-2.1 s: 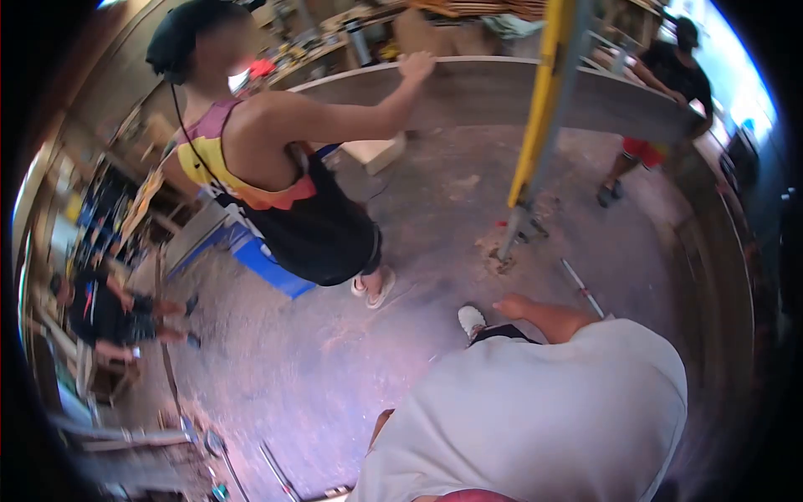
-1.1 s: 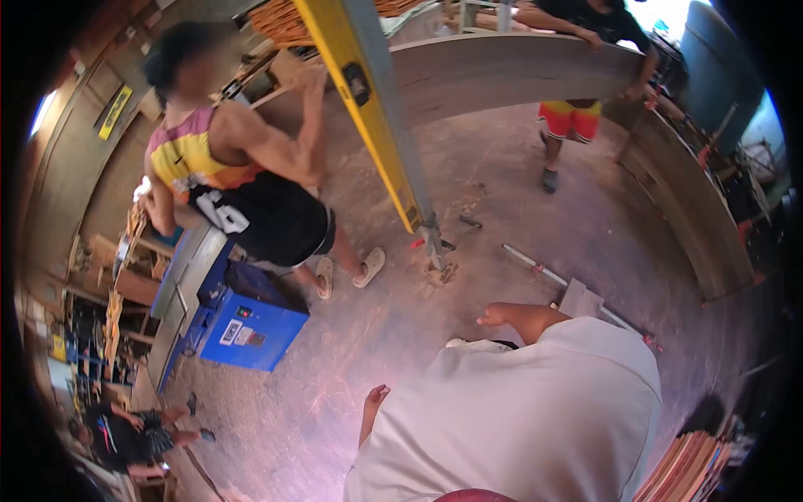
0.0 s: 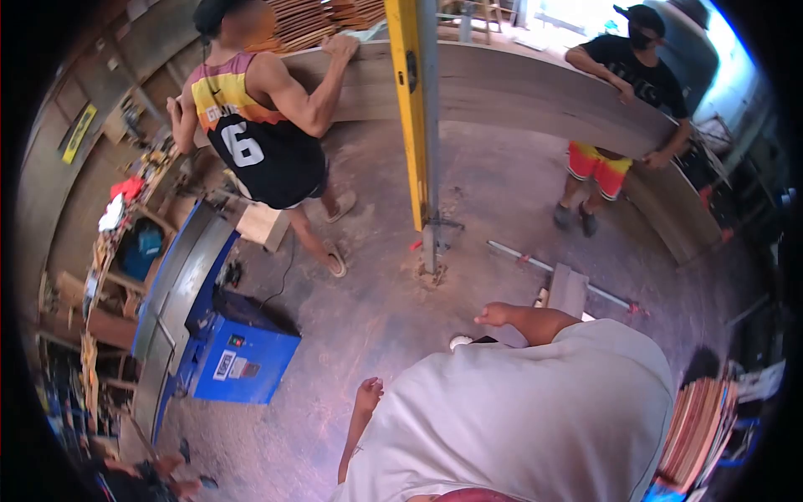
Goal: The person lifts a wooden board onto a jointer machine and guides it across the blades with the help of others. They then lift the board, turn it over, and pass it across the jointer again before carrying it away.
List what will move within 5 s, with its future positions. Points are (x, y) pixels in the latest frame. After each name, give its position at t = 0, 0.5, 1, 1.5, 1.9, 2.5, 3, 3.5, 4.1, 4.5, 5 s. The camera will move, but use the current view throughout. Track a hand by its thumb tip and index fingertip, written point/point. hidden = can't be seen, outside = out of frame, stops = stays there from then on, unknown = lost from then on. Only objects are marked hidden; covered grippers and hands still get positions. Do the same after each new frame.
left hand: (381, 380)/(378, 378) (377, 394)/(371, 393) (392, 392)/(386, 390) (398, 408)/(389, 404) (369, 428)/(365, 423) (367, 424)/(365, 420) (384, 392)/(380, 389) (385, 384)/(376, 379) (322, 332)/(321, 329) (295, 281)/(296, 278) (268, 236)/(266, 234)
right hand: (473, 323)/(490, 324) (493, 362)/(505, 355) (491, 355)/(499, 354) (506, 367)/(518, 373) (474, 406)/(487, 405) (460, 397)/(466, 395) (476, 339)/(476, 343) (457, 326)/(459, 330) (386, 293)/(397, 294) (320, 270)/(327, 269) (263, 162)/(268, 163)

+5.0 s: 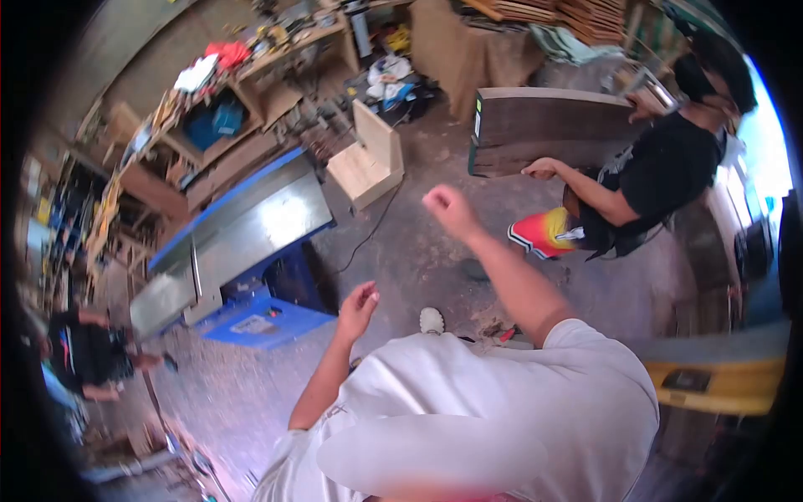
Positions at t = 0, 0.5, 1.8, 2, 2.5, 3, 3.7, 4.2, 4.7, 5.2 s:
long dark wooden board: (590, 132) (462, 102) (298, 164) (311, 154) (359, 116) (306, 147) (329, 142) (305, 145) (304, 129) (307, 107)
left hand: (376, 297)/(374, 285) (369, 286)/(366, 275) (287, 235)/(272, 224) (292, 224)/(270, 214) (299, 212)/(269, 209) (296, 209)/(270, 211) (302, 203)/(265, 213) (303, 190)/(265, 209) (305, 192)/(268, 208) (310, 177)/(271, 193)
right hand: (423, 201)/(428, 203) (343, 106)/(348, 68) (248, 170)/(249, 141) (254, 170)/(248, 140) (252, 172)/(244, 146) (251, 166)/(239, 138) (327, 126)/(314, 100) (294, 135)/(281, 111) (267, 149)/(255, 125) (273, 125)/(256, 104)

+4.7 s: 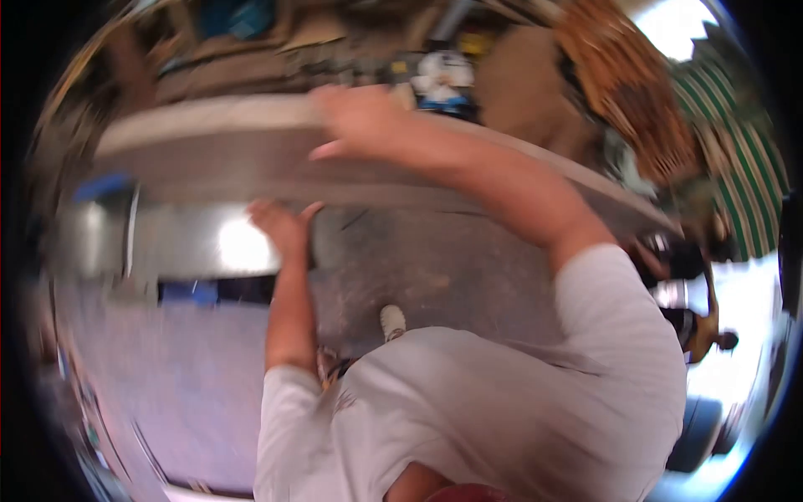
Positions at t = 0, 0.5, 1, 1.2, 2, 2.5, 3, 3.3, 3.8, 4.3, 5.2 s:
long dark wooden board: (401, 173) (433, 153) (328, 145) (329, 143) (307, 139) (299, 142) (328, 150) (325, 145) (339, 149) (354, 149) (359, 155)
left hand: (319, 206)/(258, 201) (336, 192)/(272, 184) (319, 190)/(250, 193) stops
right hand: (320, 159)/(319, 100) (357, 129)/(347, 67) (388, 131)/(378, 71) (385, 128)/(375, 69) (385, 126)/(368, 70) (382, 125)/(369, 68) (374, 127)/(362, 70) (375, 129)/(365, 74) (455, 147)/(421, 89) (446, 137)/(410, 86) (408, 131)/(367, 84)

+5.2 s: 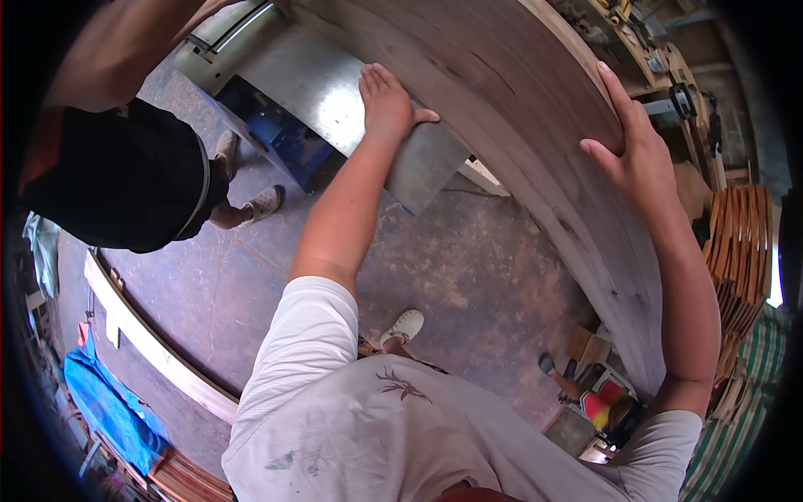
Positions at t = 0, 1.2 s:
long dark wooden board: (533, 119) (506, 103)
right hand: (591, 143)/(602, 66) (540, 70)/outside

